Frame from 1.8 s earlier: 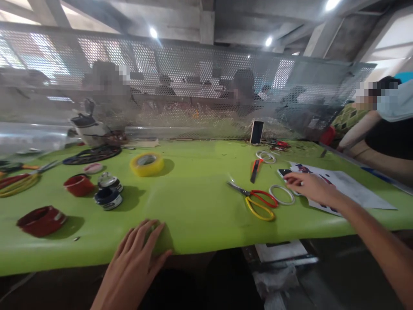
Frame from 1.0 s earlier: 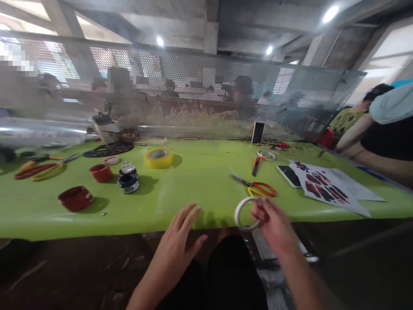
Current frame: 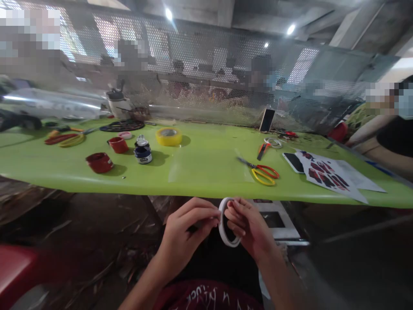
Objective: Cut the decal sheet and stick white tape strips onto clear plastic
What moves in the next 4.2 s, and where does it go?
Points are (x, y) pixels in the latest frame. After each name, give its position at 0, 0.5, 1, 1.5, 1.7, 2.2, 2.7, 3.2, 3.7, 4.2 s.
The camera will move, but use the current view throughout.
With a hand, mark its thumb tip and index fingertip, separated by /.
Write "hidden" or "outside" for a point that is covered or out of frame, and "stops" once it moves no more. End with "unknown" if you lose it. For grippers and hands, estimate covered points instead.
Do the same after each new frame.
white tape roll: (229, 222) (226, 236) (237, 215) (233, 203) (224, 174) (214, 151) (216, 170) (224, 173) (228, 172) (223, 166)
clear plastic sheet: (206, 165) (206, 165) (206, 165) (206, 165) (206, 165) (206, 165) (207, 180) (204, 191) (203, 191) (203, 186)
left hand: (213, 218)/(220, 215) (209, 230)/(216, 228) (201, 212)/(209, 223) (197, 195)/(194, 205) (187, 165)/(185, 172) (187, 149)/(184, 150) (180, 155)/(179, 159) (187, 157)/(186, 161) (188, 156)/(184, 159) (182, 152)/(178, 155)
right hand: (232, 201)/(237, 210) (226, 214)/(228, 223) (238, 215)/(235, 214) (222, 203)/(221, 206) (213, 171)/(216, 176) (206, 152)/(206, 153) (207, 160)/(210, 165) (213, 164)/(214, 167) (215, 165)/(218, 166) (212, 162)/(212, 162)

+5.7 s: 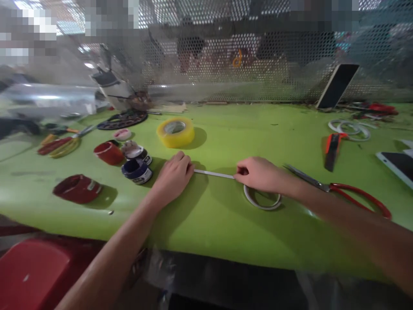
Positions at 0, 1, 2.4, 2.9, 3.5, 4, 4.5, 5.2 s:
white tape roll: (263, 195) (263, 195) (261, 193) (261, 193) (261, 194) (261, 194) (262, 195) (276, 185)
left hand: (193, 165)/(188, 171) (194, 164)/(189, 171) (192, 164)/(189, 171) (192, 165)/(189, 170) (190, 165)/(188, 167) (188, 169)/(195, 167) (189, 181)/(203, 169) (210, 188)/(226, 175)
right hand: (234, 177)/(239, 182) (234, 180)/(238, 186) (235, 178)/(238, 185) (234, 177)/(238, 184) (234, 177)/(238, 183) (235, 177)/(240, 184) (238, 180)/(242, 186) (253, 171)/(259, 180)

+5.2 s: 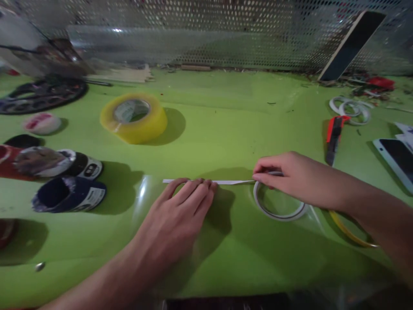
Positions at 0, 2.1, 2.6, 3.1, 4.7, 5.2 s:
white tape roll: (281, 196) hidden hidden (374, 178) outside (391, 218)
left hand: (195, 205)/(215, 184) (223, 197)/(237, 181) unknown

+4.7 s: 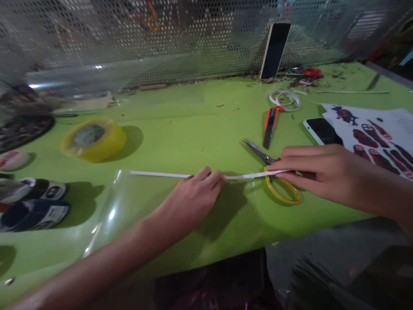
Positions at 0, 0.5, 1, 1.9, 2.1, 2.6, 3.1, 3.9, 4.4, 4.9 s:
white tape roll: (290, 174) (289, 177) (288, 180) (312, 192) (309, 205) (290, 226) (283, 253) hidden hidden outside
clear plastic sheet: (171, 228) (171, 228) (171, 228) (165, 238) (154, 255) outside outside outside outside outside
left hand: (208, 190)/(221, 181) (216, 188)/(243, 176) (217, 183)/(254, 181) (255, 185)/(259, 189) (242, 197)/(248, 200) (237, 221)/(242, 222) (239, 248)/(237, 243) (222, 244)/(228, 251) (205, 268)/(213, 280) (212, 274)/(218, 284)

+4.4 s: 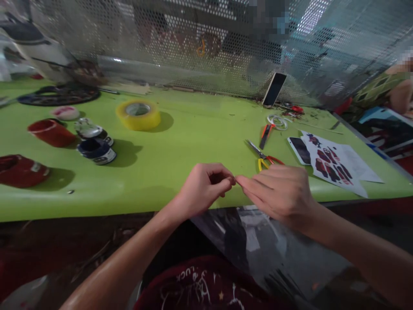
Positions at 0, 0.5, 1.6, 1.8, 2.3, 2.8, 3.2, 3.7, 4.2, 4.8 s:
white tape roll: hidden (278, 183) (262, 237) (249, 237) (245, 242) (260, 249) (333, 232) (303, 208) (220, 171) (216, 181)
clear plastic sheet: (242, 237) (236, 242) (209, 178) (209, 174) (218, 209) (219, 198) (209, 190) (201, 152) stops
left hand: (229, 183)/(234, 186) (233, 184)/(236, 189) (152, 130)/(154, 141) (138, 135)/(143, 145) (173, 235)/(174, 211) (186, 200)/(184, 199) (152, 177)/(153, 176) (156, 170)/(149, 166) (199, 159)/(195, 167) (183, 173)/(180, 180)
right hand: (242, 182)/(243, 186) (252, 196)/(247, 192) (260, 202)/(247, 182) (246, 207)/(236, 189) (248, 227)/(234, 208) (273, 237)/(270, 231) (356, 208)/(349, 212) (298, 185)/(293, 176) (207, 165)/(201, 166) (202, 183)/(196, 170)

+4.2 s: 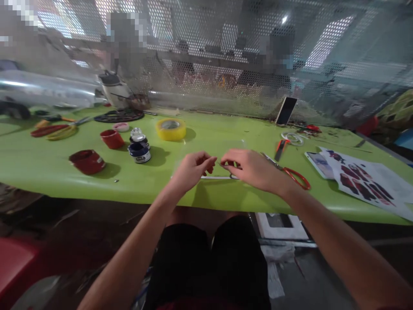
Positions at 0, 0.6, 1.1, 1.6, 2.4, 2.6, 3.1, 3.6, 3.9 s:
white tape roll: (236, 171) (232, 182) (232, 178) (221, 162) (216, 163) (218, 163) (220, 165) stops
left hand: (218, 158)/(214, 167) (204, 171)/(201, 178) (183, 168)/(178, 177) (179, 166)/(178, 172) (176, 164)/(175, 171) stops
right hand: (225, 165)/(220, 167) (220, 182)/(214, 170) (218, 176)/(214, 177) (212, 167)/(213, 171) (213, 169)/(210, 171) (214, 169)/(211, 172) (212, 174)/(214, 173) (216, 171)/(209, 162) (208, 173)/(206, 163)

